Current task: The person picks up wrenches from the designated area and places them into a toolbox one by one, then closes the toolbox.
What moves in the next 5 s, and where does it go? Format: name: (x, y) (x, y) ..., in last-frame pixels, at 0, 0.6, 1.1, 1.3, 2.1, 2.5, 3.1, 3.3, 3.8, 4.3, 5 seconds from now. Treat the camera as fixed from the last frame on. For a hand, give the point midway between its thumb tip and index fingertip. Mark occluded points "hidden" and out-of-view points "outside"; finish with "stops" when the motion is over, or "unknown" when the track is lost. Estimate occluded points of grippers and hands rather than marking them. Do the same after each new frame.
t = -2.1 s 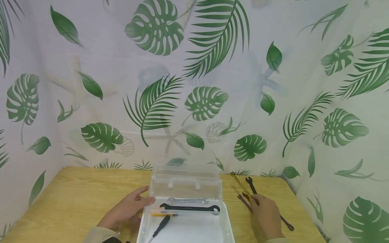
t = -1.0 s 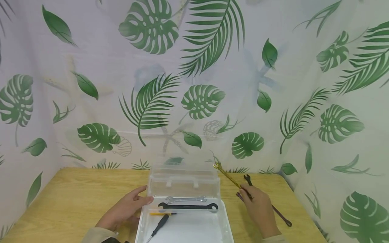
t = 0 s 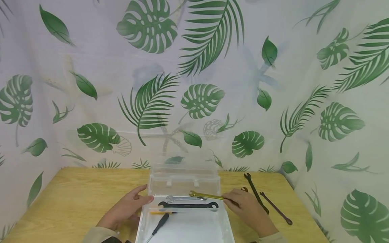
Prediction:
gold wrench: (211, 196) (214, 196) (213, 193) (205, 197) (192, 197) (186, 200) stops
right hand: (226, 193) (227, 193) (227, 190) (221, 191) (210, 193) (212, 190) (231, 186) (230, 187) (229, 187) (229, 188) (235, 184)

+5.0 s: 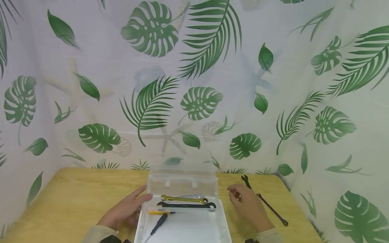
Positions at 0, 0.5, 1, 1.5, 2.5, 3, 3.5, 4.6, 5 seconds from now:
red wrench: (254, 210) (254, 210) (254, 210) (251, 205) (246, 192) (246, 191) (245, 187) (210, 186) (203, 195)
right hand: (233, 185) (258, 196) (264, 217) (264, 214) (254, 197) (254, 195) (254, 190) (228, 188) (221, 193)

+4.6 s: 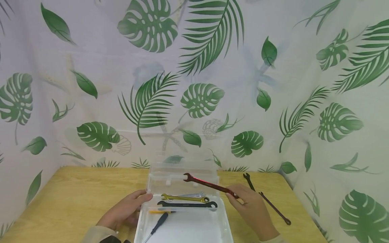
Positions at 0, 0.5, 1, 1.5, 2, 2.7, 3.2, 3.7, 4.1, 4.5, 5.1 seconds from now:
red wrench: (211, 186) (204, 195) (202, 199) (203, 197) (202, 198) (188, 197) stops
right hand: (229, 187) (223, 192) (222, 194) (223, 192) (221, 193) (208, 192) (208, 191) (224, 182) (223, 189) stops

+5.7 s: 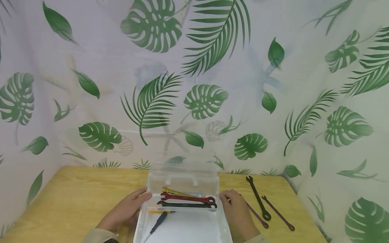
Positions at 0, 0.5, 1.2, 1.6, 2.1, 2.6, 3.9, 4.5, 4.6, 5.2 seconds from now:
purple wrench: (254, 213) (254, 213) (254, 213) (254, 213) (252, 213) (252, 211) (244, 191) (240, 188) (240, 187) (236, 176)
right hand: (223, 189) (223, 190) (224, 191) (249, 207) (263, 218) (263, 215) (252, 188) (247, 185) (247, 184) (247, 177)

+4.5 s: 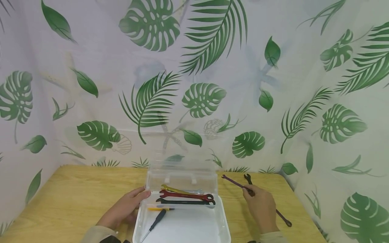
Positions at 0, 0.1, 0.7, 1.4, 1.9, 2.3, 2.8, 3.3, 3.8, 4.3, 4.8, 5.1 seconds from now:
purple wrench: (238, 184) (238, 184) (234, 173) (209, 187) (200, 198) (196, 199) (192, 198) (191, 201) stops
right hand: (245, 183) (245, 182) (244, 174) (223, 186) (215, 193) (211, 194) (210, 191) (214, 188) (221, 186) (221, 187) (234, 190) (259, 199)

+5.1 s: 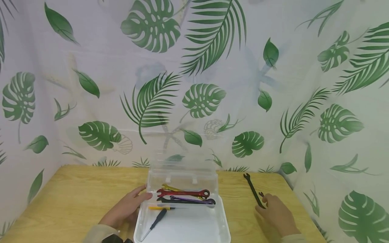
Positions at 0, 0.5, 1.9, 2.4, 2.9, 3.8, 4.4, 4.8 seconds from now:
large black wrench: (255, 193) (255, 193) (249, 194) (251, 188) (249, 189) (248, 191) (246, 190) (246, 182)
right hand: (258, 198) (265, 208) (260, 207) (259, 190) (257, 192) (254, 199) (253, 195) (253, 186)

